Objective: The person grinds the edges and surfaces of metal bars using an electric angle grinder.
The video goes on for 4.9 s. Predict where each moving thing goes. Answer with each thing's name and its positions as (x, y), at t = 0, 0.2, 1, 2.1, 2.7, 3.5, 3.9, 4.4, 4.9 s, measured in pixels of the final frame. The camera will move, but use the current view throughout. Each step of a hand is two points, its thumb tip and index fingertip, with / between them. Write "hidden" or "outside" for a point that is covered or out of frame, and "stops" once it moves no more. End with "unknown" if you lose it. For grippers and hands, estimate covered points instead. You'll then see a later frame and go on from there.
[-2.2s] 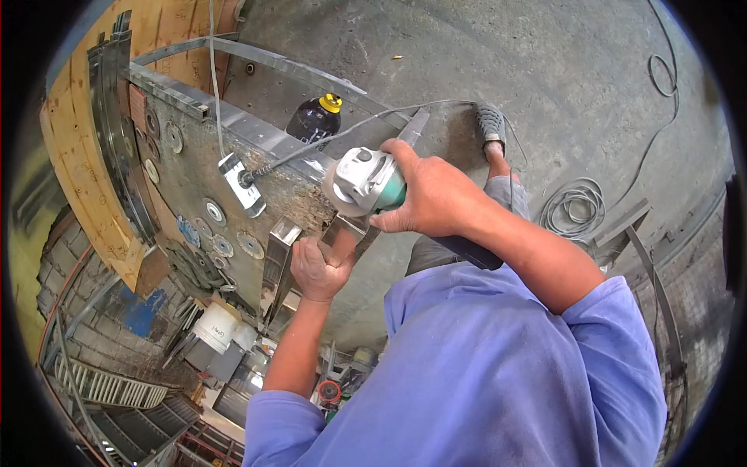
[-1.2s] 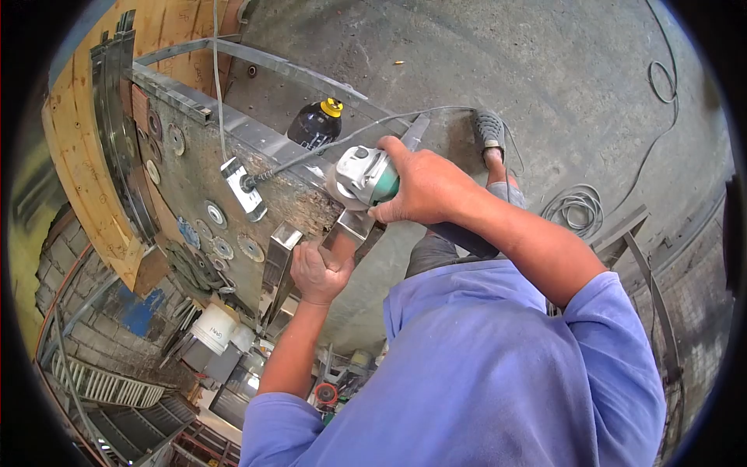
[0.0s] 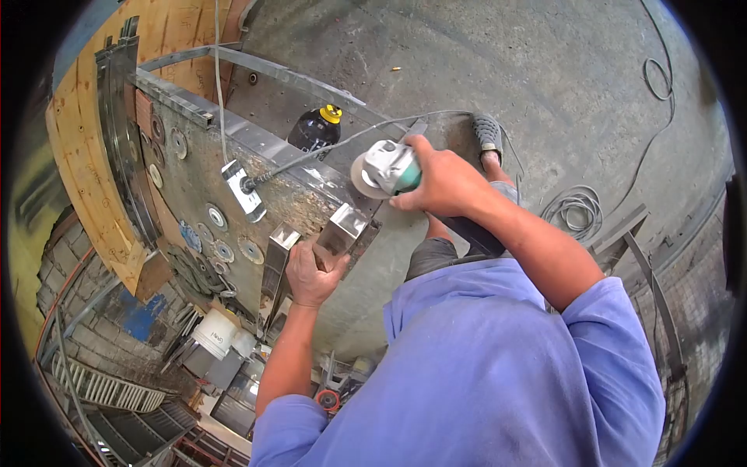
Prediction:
green and silver angle grinder: (406, 177) (419, 184) (392, 183) (384, 187) (381, 191) (411, 181) (401, 182) (394, 182) (388, 184)
left hand: (346, 259)/(313, 234) (335, 269)/(310, 233) (350, 252)/(321, 236) stops
right hand: (400, 203)/(412, 145) (410, 216)/(422, 149) (381, 213)/(395, 150) (373, 220)/(379, 153) (378, 218)/(381, 152) (400, 210)/(412, 149) (391, 211)/(402, 151) (385, 214)/(393, 149) (381, 219)/(387, 153)

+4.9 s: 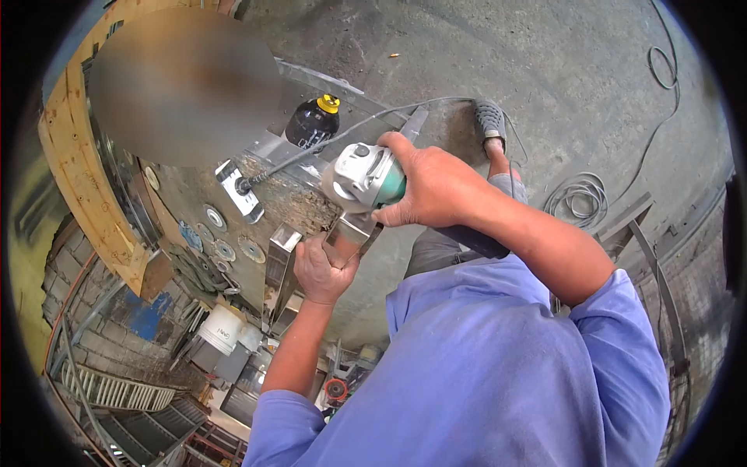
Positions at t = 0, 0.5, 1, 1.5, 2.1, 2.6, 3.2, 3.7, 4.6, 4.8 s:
green and silver angle grinder: (390, 183) (430, 169) (536, 265) (401, 313) (375, 273) (384, 288) (447, 310) (420, 327) (374, 293) (389, 299)
shiny rectangular steel bar: (344, 242) (338, 249) (284, 317) (289, 309) (283, 311) (282, 310) (287, 310) (293, 319) stops
left hand: (354, 249)/(324, 232) (354, 248)/(322, 229) (356, 251)/(322, 223) (349, 261)/(318, 241) (351, 265)/(316, 242) (350, 267)/(315, 243) (348, 263)/(319, 248) (360, 265)/(322, 247) (361, 267)/(327, 245) (360, 267)/(327, 245)
right hand: (383, 221)/(387, 149) (419, 199)/(436, 137) (500, 280)/(563, 207) (384, 333)/(412, 271) (365, 302)/(373, 220) (380, 312)/(372, 229) (428, 335)/(461, 268) (403, 346)/(433, 289) (370, 319)/(367, 246) (386, 327)/(387, 259)

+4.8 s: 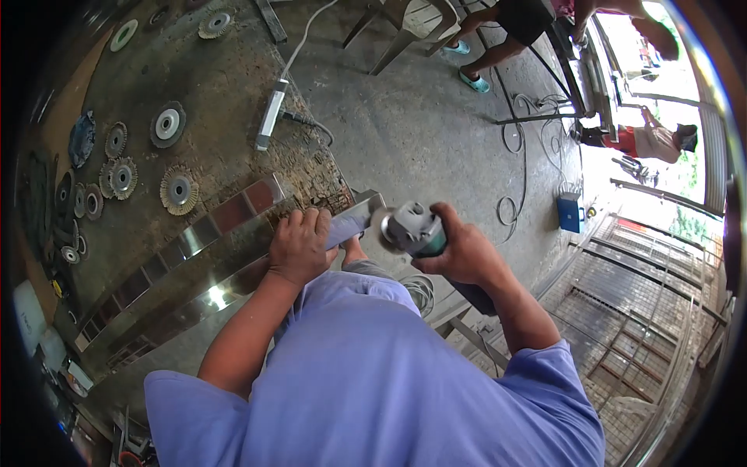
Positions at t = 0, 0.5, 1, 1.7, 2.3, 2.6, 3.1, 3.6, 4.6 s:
green and silver angle grinder: (430, 239) (494, 277) (489, 264) (483, 313) (456, 312) (465, 315) (434, 307) (387, 293) (354, 285)
shiny rectangular steel bar: (242, 284) (208, 303) (186, 319) (133, 161) (129, 186) (129, 186) (148, 158) (173, 134) (173, 134)
shiny rectangular steel bar: (181, 248) (181, 248) (181, 248) (181, 248) (174, 250) (189, 271) (261, 244) stops
left hand: (331, 249)/(325, 211) (232, 306)/(215, 274) (193, 335)/(179, 307) (124, 202)/(117, 164) (210, 249)/(195, 220) (237, 271)/(224, 245) (212, 127)/(197, 101) (308, 325)/(300, 306) (348, 325)/(360, 333)
right hand: (419, 266)/(434, 211) (487, 263)/(510, 237) (514, 254)/(510, 230) (518, 314)/(512, 281) (487, 322)/(472, 276) (463, 318)/(503, 277) (415, 312)/(465, 279) (357, 304)/(414, 266) (326, 303)/(373, 260)

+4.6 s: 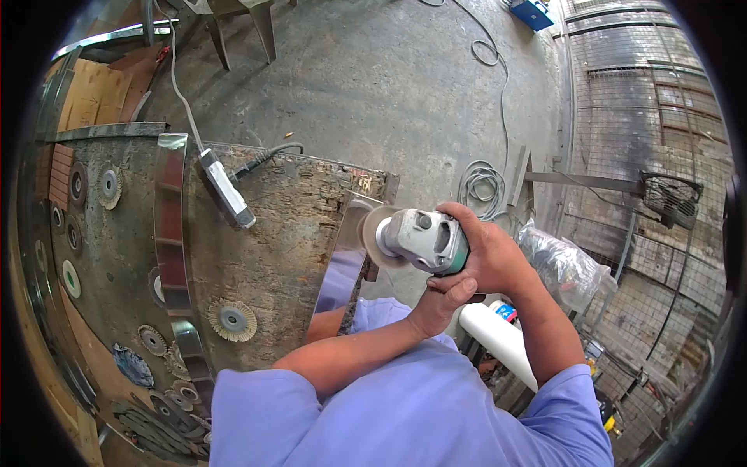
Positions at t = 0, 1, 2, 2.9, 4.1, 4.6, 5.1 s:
green and silver angle grinder: (444, 245) (435, 229) (409, 215) (405, 213) (416, 220) (426, 228) (407, 223)
left hand: (469, 284)/(481, 276) (451, 271)/(492, 260) (423, 261)/(486, 236) (420, 261)/(483, 236) (427, 268)/(487, 239) (438, 277)/(492, 247) (422, 271)/(468, 233)
right hand: (436, 287)/(440, 210) (431, 268)/(447, 190) (414, 253)/(424, 172) (412, 254)/(423, 171) (422, 258)/(438, 182) (429, 268)/(444, 191) (419, 259)/(430, 187)

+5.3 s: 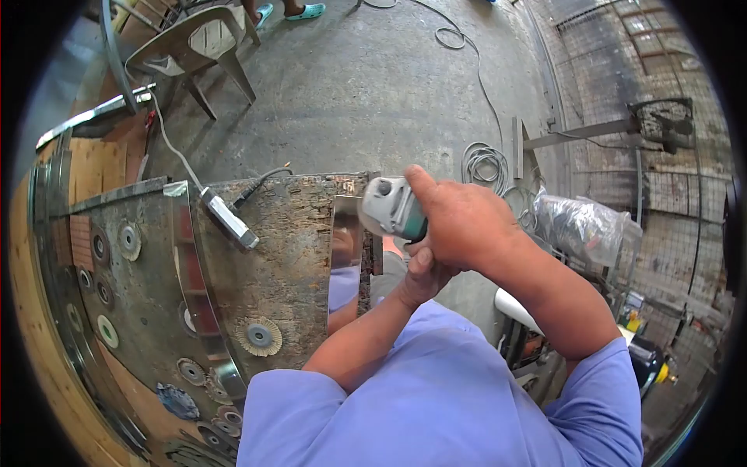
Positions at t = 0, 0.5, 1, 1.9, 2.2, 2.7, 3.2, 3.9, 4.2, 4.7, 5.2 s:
green and silver angle grinder: (405, 215) (509, 257) (514, 267) (411, 225) (385, 219) (369, 211) (368, 210) (368, 204) (393, 206) (381, 207) (361, 210)
shiny rectangular steel bar: (344, 292) (344, 314) (329, 322) (340, 293) stops
left hand: (420, 249)/(465, 218) (377, 273)/(342, 253) (349, 284)/(320, 256) (433, 256)/(455, 229) (405, 252)/(437, 212) (383, 245)/(441, 214) (378, 239)/(440, 212) (375, 232)/(438, 208) (399, 235)/(457, 219) (388, 236)/(450, 213) (373, 239)/(434, 210)
right hand: (420, 239)/(418, 176) (494, 270)/(516, 225) (501, 288)/(519, 239) (415, 252)/(413, 185) (400, 258)/(390, 178) (391, 231)/(378, 169) (393, 232)/(380, 166) (390, 221)/(377, 164) (406, 224)/(397, 166) (401, 222)/(392, 166) (388, 229)/(375, 170)

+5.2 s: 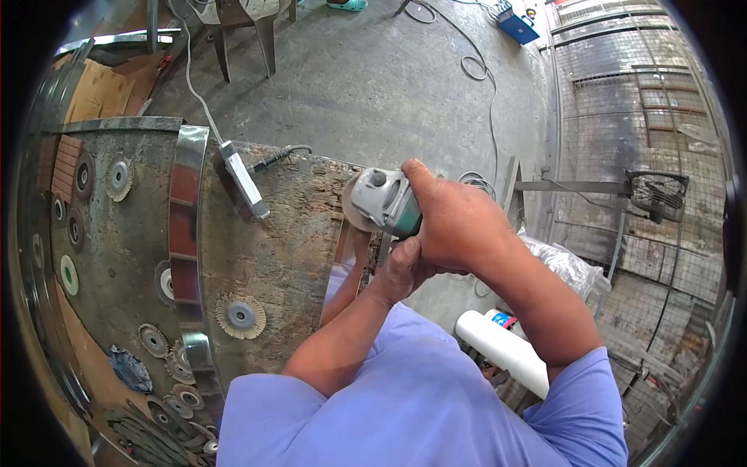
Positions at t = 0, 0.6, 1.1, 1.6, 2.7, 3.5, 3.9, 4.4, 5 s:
green and silver angle grinder: (398, 208) (490, 256) (499, 290) (501, 275) (419, 218) (410, 202) (412, 200) (401, 199) (401, 201)
shiny rectangular steel bar: (342, 283) (342, 283) (327, 329) (340, 287) stops
left hand: (413, 238)/(460, 225) (477, 305)/(470, 280) (352, 302)/(320, 274) (435, 336)/(424, 295) (437, 255)/(473, 240) (424, 237)/(473, 224) (421, 235)/(472, 222) (408, 232)/(472, 213) (408, 233)/(469, 218)
right hand: (422, 233)/(420, 173) (473, 271)/(503, 227) (489, 301)/(508, 271) (488, 293)/(510, 246) (421, 253)/(428, 179) (420, 230)/(422, 165) (417, 233)/(421, 162) (414, 228)/(417, 157) (415, 231)/(421, 163)

